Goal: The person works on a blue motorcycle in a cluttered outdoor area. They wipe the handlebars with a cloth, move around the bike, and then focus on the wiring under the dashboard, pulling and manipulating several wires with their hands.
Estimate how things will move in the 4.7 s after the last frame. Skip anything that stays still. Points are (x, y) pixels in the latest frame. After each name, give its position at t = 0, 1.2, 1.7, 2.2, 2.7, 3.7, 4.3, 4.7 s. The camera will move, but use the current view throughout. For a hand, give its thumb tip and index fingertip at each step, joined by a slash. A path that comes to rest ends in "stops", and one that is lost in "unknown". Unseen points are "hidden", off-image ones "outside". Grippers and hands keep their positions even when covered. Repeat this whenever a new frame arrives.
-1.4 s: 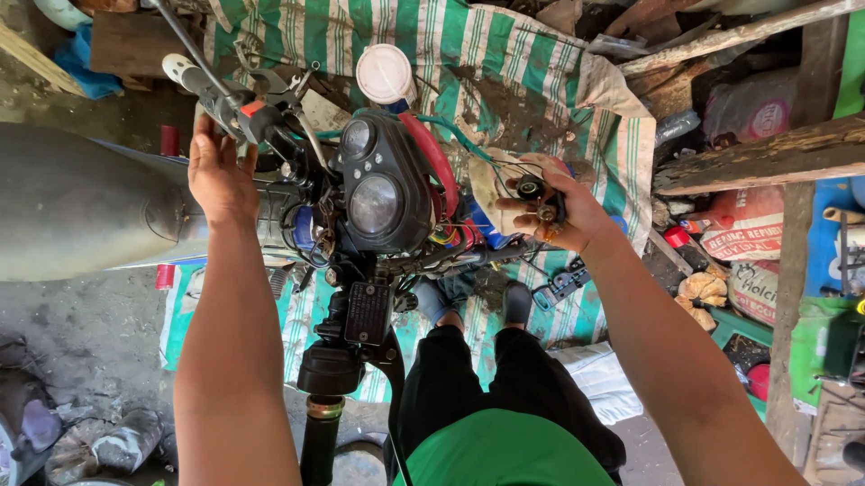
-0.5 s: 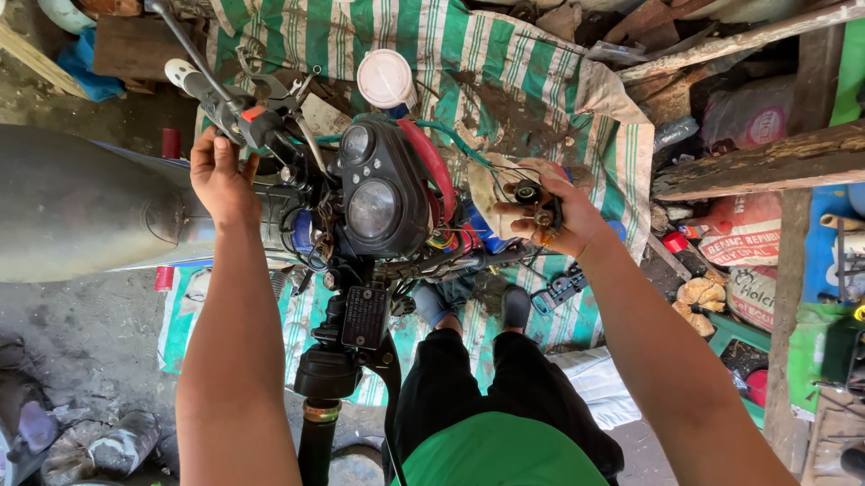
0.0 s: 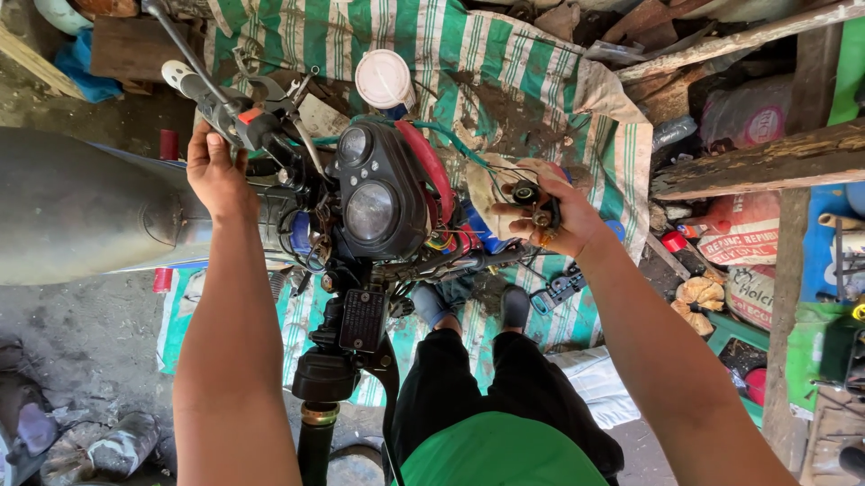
green-wrapped wire harness with bulb sockets: (524, 194) (524, 202) (532, 180) (538, 148) (537, 150) (542, 142) (523, 158) (503, 157)
left hand: (214, 129)/(208, 116) (220, 186)/(217, 171) (251, 363)/(243, 337) (538, 369)/(535, 352) (560, 322)/(556, 309) (554, 287)/(547, 283) (493, 237)/(464, 241) (465, 236)/(460, 238)
right hand: (541, 160)/(498, 175) (534, 188)/(526, 174) (545, 168)/(521, 177) (547, 126)/(520, 153) (544, 122)/(518, 156) (550, 113)/(519, 150) (527, 139)/(512, 154) (507, 139)/(497, 152)

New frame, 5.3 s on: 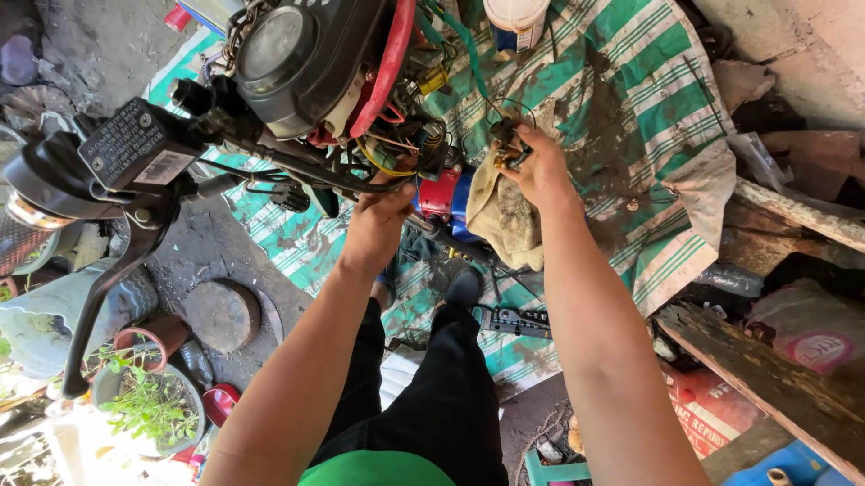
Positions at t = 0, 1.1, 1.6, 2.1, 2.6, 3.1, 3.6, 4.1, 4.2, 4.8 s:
green-wrapped wire harness with bulb sockets: (503, 131) (485, 124) (431, 130) (457, 114) hidden hidden hidden hidden hidden (437, 69)
left hand: (413, 187)/(412, 166) (380, 227)/(374, 209) (386, 245)/(385, 229) (357, 275)/(362, 266) (343, 297)/(351, 286) (363, 291)/(370, 281) (332, 291)/(338, 284) (362, 258)/(363, 246) (364, 242)/(358, 228) (371, 185)/(324, 173)
right hand: (523, 124)/(513, 123) (494, 137)/(503, 107) (411, 141)/(425, 102) (469, 136)/(459, 127) (608, 347)/(606, 340) (587, 372)/(587, 367) (550, 265)/(554, 257) (500, 193)/(495, 176) (491, 177)/(479, 159) (432, 152)/(387, 130)

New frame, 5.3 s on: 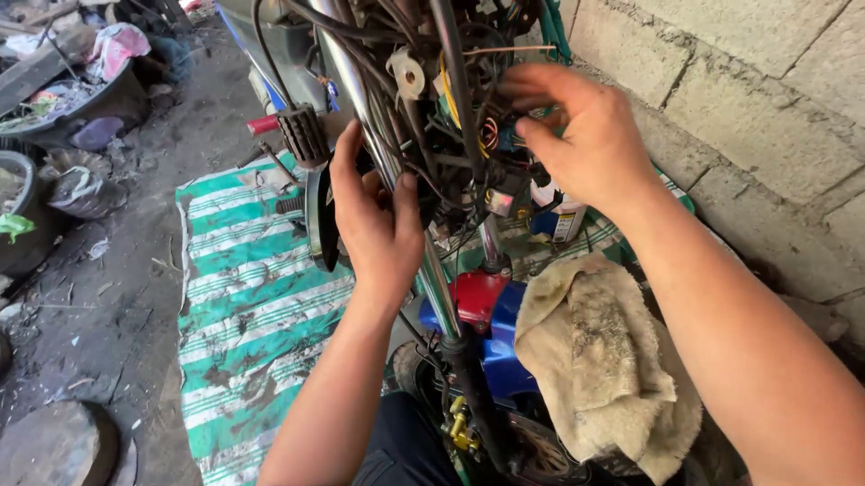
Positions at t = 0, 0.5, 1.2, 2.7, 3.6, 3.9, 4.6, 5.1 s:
green-wrapped wire harness with bulb sockets: (554, 40) (554, 40) (554, 40) (618, 67) (634, 81) (645, 98) outside outside
left hand: (401, 178)/(356, 129) (363, 238)/(342, 220) (409, 219)/(370, 178) (406, 204)/(352, 171) (419, 202)/(367, 169) (421, 197)/(370, 163) (459, 318)/(393, 265) outside
right hand: (518, 130)/(503, 78) (517, 107)/(510, 84) (508, 171)/(528, 89) (605, 78)/(592, 66) (626, 7)/(616, 50) (619, 18)/(619, 52) (630, 10)/(604, 24) outside/(657, 20)

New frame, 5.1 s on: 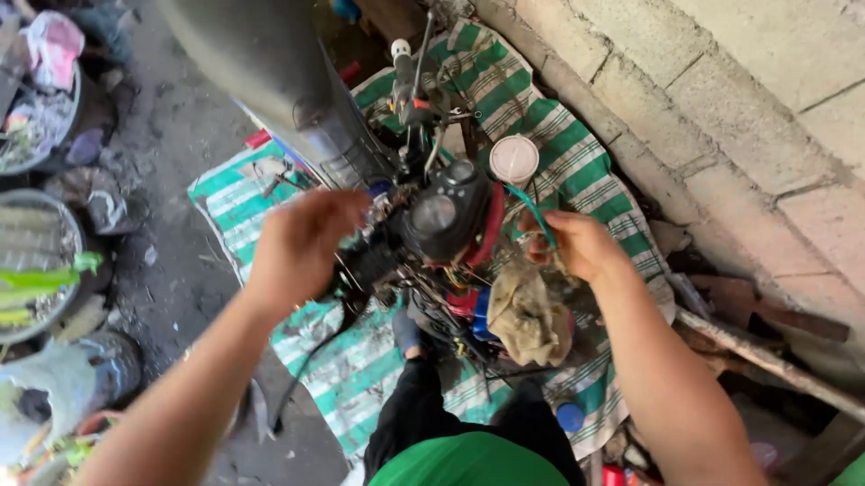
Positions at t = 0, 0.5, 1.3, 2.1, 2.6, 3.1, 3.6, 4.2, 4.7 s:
green-wrapped wire harness with bulb sockets: (546, 236) (550, 226) (551, 241) (544, 242) (516, 151) (540, 155) (551, 227) (562, 222) (508, 187)
left hand: (363, 214)/(367, 209) (377, 105)/(384, 97) (375, 97)/(384, 90) (382, 102)/(370, 76) (388, 106)/(377, 94) (386, 108)/(380, 99) (380, 104)/(369, 80) (499, 311)/(499, 297) (499, 296)/(499, 288)
right hand: (543, 216)/(529, 218) (551, 213)/(541, 213) (544, 205)/(536, 202) (532, 207)/(526, 216) (520, 150)/(511, 171) (550, 156)/(543, 171) (554, 235)/(553, 257) (554, 230)/(562, 236) (487, 269)/(500, 251)

